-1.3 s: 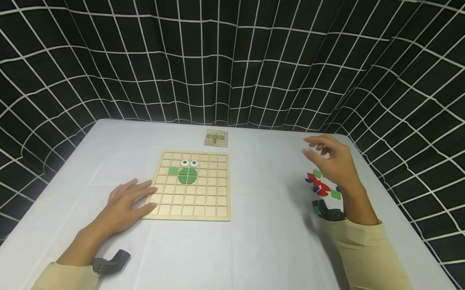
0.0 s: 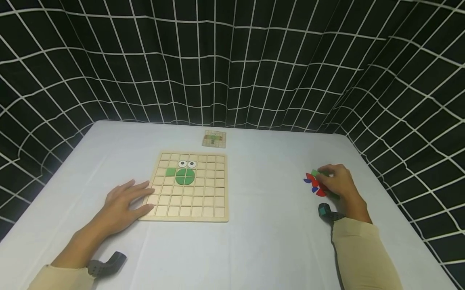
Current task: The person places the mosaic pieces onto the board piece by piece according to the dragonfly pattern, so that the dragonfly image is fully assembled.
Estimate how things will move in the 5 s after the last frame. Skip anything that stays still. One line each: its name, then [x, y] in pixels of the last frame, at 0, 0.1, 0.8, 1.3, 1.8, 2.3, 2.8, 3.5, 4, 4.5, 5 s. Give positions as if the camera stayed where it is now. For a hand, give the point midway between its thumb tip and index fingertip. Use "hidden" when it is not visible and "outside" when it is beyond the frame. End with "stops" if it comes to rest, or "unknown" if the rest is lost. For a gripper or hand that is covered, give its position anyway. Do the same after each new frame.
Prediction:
green square tile: [315, 172] [314, 172] [317, 163] [306, 149] [263, 154] [213, 159] [181, 164] [170, 172] [168, 178] stops
right hand: [324, 172] [323, 173] [325, 163] [313, 150] [271, 155] [220, 160] [187, 166] [175, 172] [173, 178] [174, 180] [173, 175]

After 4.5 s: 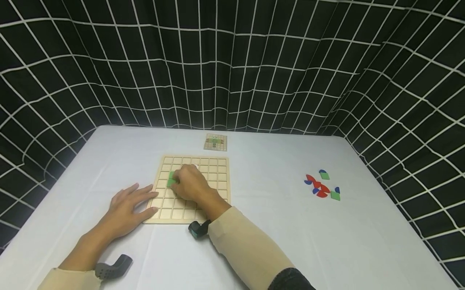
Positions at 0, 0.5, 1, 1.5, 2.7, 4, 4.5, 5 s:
red quarter-circle tile: [310, 178] [310, 178] [310, 178] [310, 178] [310, 178] [306, 173] [306, 169] [305, 155]
right hand: [177, 183] [176, 178] [185, 168] [221, 161] [305, 153] [312, 175] [312, 170] [312, 155]

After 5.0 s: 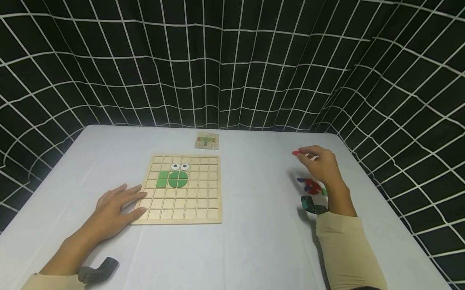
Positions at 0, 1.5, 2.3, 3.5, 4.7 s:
red quarter-circle tile: [296, 153] [165, 157] [150, 170] [153, 175] [153, 175]
right hand: [304, 153] [171, 157] [155, 169] [150, 160] [275, 153]

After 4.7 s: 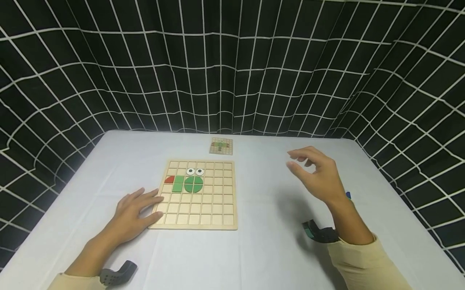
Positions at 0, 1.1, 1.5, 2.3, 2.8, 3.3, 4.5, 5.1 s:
red quarter-circle tile: [326, 190] [326, 190] [325, 187] [323, 182] [320, 181] [321, 183] [325, 176] [292, 162]
right hand: [293, 159] [333, 176] [330, 184] [328, 182] [326, 182] [329, 183] [331, 175] [298, 162]

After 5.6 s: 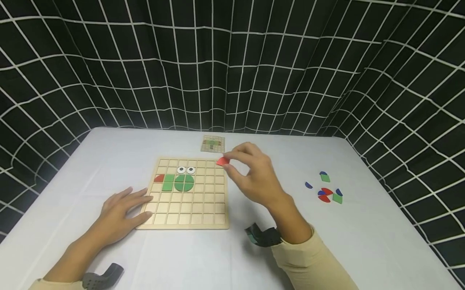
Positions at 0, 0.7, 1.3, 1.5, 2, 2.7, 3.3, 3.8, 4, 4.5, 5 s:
red quarter-circle tile: [222, 162] [161, 175] [156, 185] stops
right hand: [229, 162] [166, 175] [160, 185] [160, 185] [160, 186] [176, 169] [233, 172] [294, 156] [314, 147] [330, 152] [331, 168]

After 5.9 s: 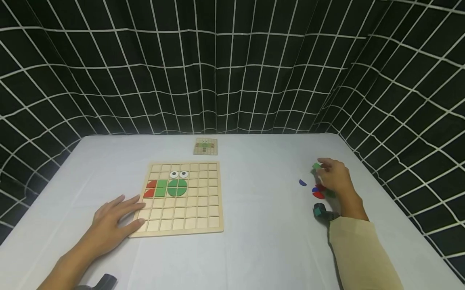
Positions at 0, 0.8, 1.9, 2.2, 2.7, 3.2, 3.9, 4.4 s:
green square tile: [317, 167] [261, 153] [193, 173] [193, 179] [192, 182] stops
right hand: [324, 164] [269, 152] [200, 170] [198, 176] [197, 179] [198, 174] [225, 156] [279, 165]

